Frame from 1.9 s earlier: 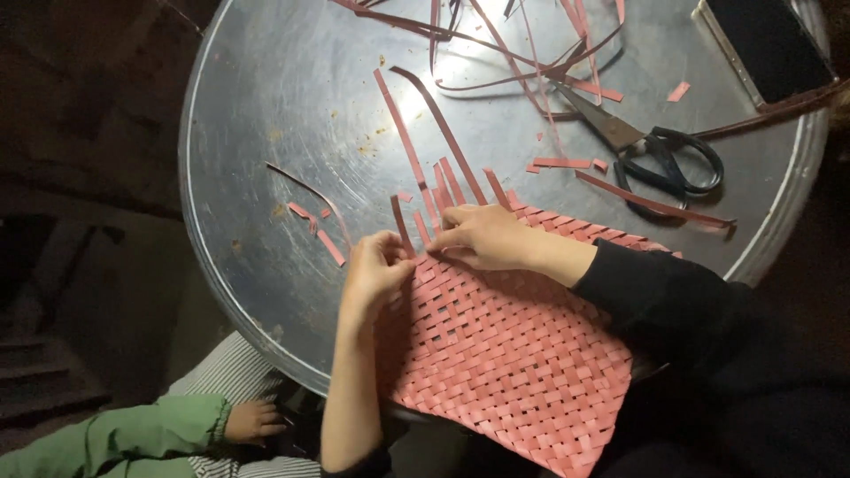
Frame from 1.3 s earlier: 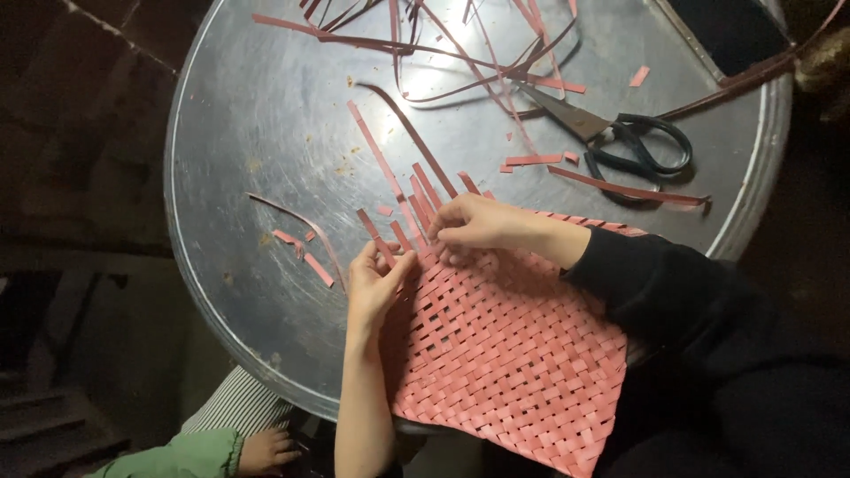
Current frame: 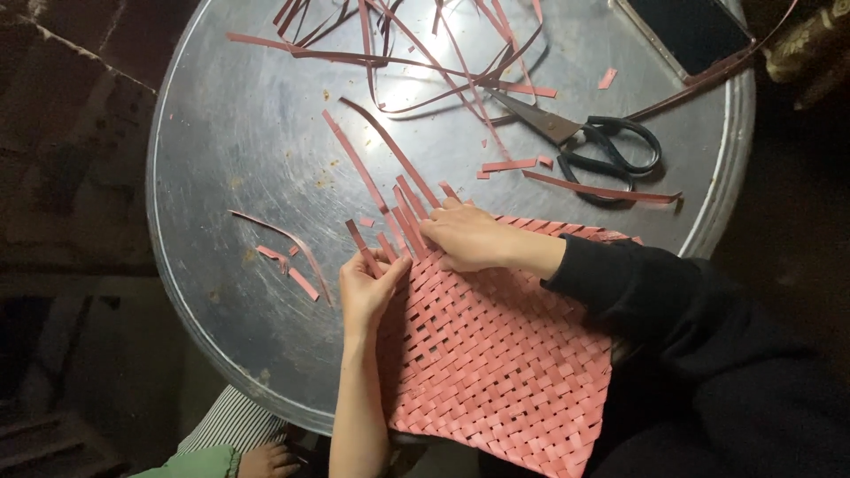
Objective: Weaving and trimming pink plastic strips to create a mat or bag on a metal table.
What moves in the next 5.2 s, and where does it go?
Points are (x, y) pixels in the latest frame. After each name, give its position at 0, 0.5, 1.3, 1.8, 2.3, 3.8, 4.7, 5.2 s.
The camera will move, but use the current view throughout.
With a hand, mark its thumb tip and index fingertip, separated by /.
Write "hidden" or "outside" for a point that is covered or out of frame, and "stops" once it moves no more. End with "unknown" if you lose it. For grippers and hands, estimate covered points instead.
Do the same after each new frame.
pink woven mat: (498, 348) (499, 347) (497, 345) (493, 341) (499, 341) (511, 329) (497, 328) (482, 325)
long bent pink plastic strip: (385, 112) (385, 112) (385, 112) (385, 112) (385, 112) (385, 112) (385, 112) (364, 96)
left hand: (408, 260)/(394, 260) (410, 262)/(388, 251) (411, 260)/(383, 242) (471, 247)/(446, 231) (475, 239)/(454, 236) (471, 232)/(469, 224) (473, 237)/(463, 221) (465, 237)/(456, 219)
right hand: (446, 269)/(435, 242) (462, 225)/(448, 227) (471, 228)/(462, 224) (467, 231)/(452, 216) (469, 230)/(453, 222) (584, 146)/(583, 145) (573, 24)/(555, 38) (521, 49)/(530, 46)

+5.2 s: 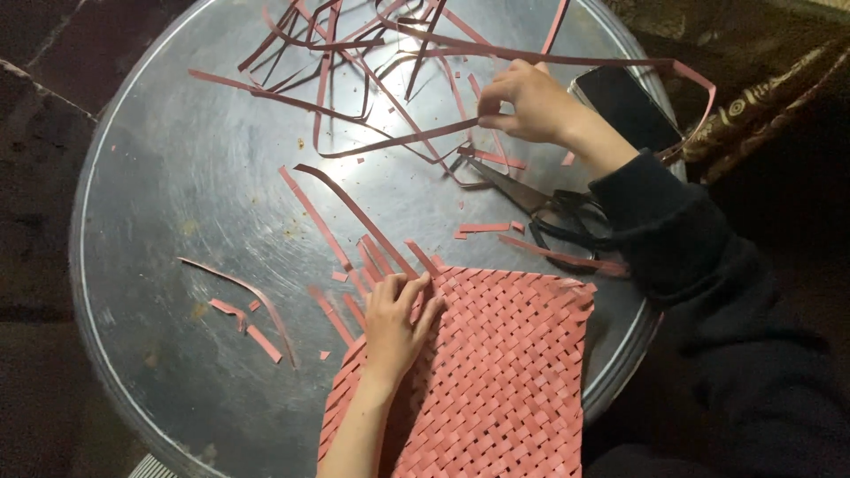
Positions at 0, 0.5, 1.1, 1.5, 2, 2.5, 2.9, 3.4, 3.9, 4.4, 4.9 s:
pink woven mat: (462, 385) (461, 380) (455, 381) (447, 386) (443, 392) stops
short pink plastic strip: (564, 258) (558, 246) (480, 146) (387, 193) (364, 193) (367, 178) (354, 206) (368, 196) (378, 198) (383, 216) (362, 234)
long bent pink plastic strip: (324, 155) (309, 177) stops
left hand: (439, 298)/(428, 280) (435, 297)/(421, 277) (431, 299)/(419, 279) (424, 299)/(413, 278) (423, 295)/(403, 274) (419, 295)/(404, 278) (420, 295)/(403, 278) (418, 296)/(402, 279) (418, 296)/(403, 278) (407, 297)/(405, 279) (410, 297)/(404, 279)
right hand: (479, 124)/(486, 122) (550, 235)/(556, 227) (489, 185)/(482, 177) (416, 226)/(419, 218) (391, 236)/(380, 210) (388, 222)/(382, 198) (378, 195)/(361, 185) (397, 158)/(396, 161) (390, 185)/(390, 184) (386, 221)/(384, 206) (383, 246)/(382, 251)

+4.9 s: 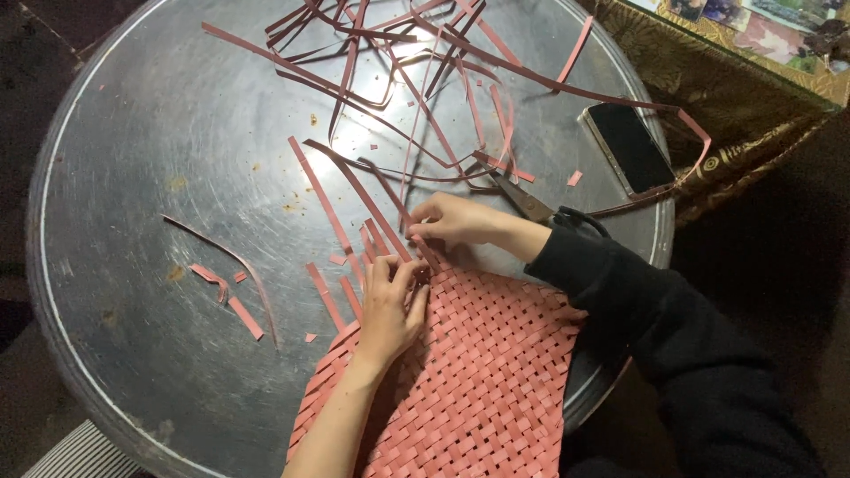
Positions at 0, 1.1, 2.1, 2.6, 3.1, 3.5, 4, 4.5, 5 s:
short pink plastic strip: (402, 212) (413, 209) (401, 216) (418, 205) (405, 212) (415, 208) (416, 212) (417, 223) (414, 223)
right hand: (407, 232)/(403, 238) (413, 244)/(423, 248) (415, 254)/(429, 263) (417, 247)/(417, 253) (426, 261)/(427, 257) (424, 263)/(426, 264) (424, 269)/(428, 267) (422, 264)/(425, 263) (427, 256)/(426, 265)

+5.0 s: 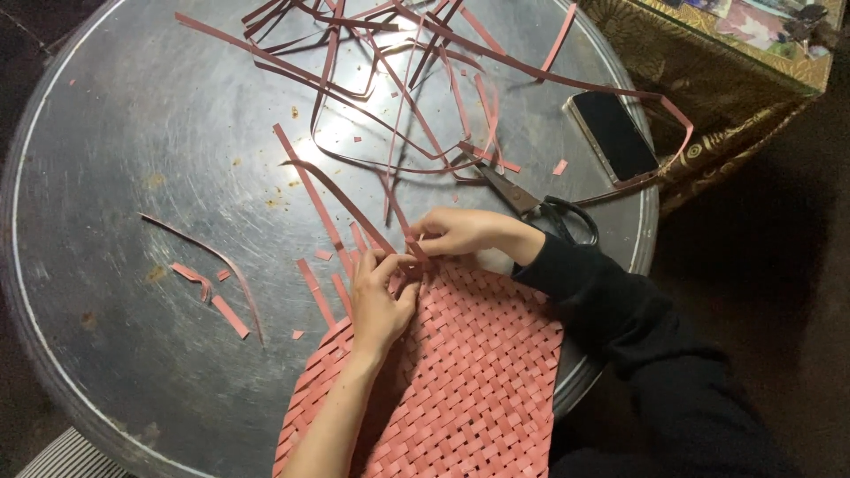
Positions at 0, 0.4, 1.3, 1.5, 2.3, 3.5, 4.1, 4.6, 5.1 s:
left hand: (417, 285)/(415, 266) (418, 286)/(395, 256) (420, 287)/(421, 273) (419, 286)/(421, 273) (422, 288)/(422, 275) (424, 285)/(411, 291) (421, 289)/(416, 287) (417, 288)/(422, 271) (443, 294)/(427, 270)
right hand: (415, 250)/(414, 259) (409, 250)/(404, 259) (430, 246)/(416, 242) (440, 258)/(419, 244) (452, 272)/(441, 259) (448, 270)/(422, 274) (451, 263)/(425, 261) (537, 222)/(532, 207) (559, 251)/(566, 223)

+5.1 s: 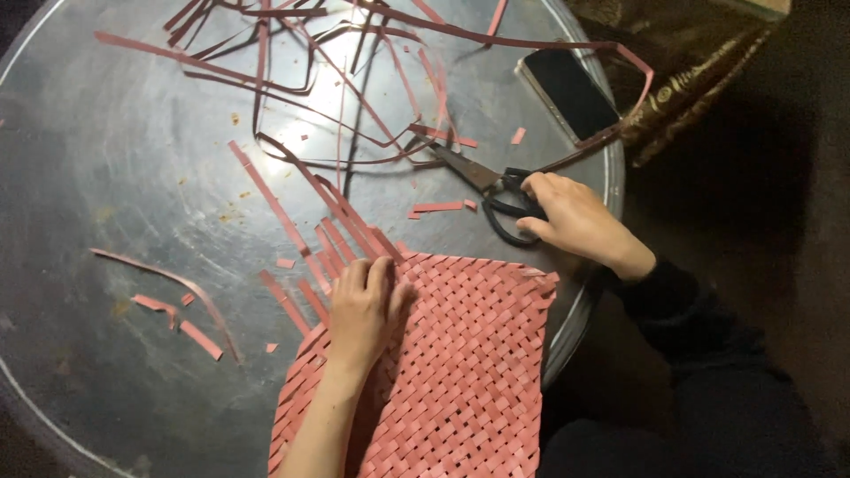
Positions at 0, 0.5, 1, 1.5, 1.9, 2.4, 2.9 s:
black-handled scissors: (499, 186) (503, 184) (507, 218) (498, 229) (482, 232) stops
left hand: (408, 286)/(389, 263) (427, 303)/(385, 267) stops
right hand: (523, 224)/(527, 193) (533, 216)/(534, 185) (515, 238)/(527, 233) (502, 245)/(541, 236) (486, 252)/(524, 240) (473, 261)/(516, 240) (484, 263)/(523, 245)

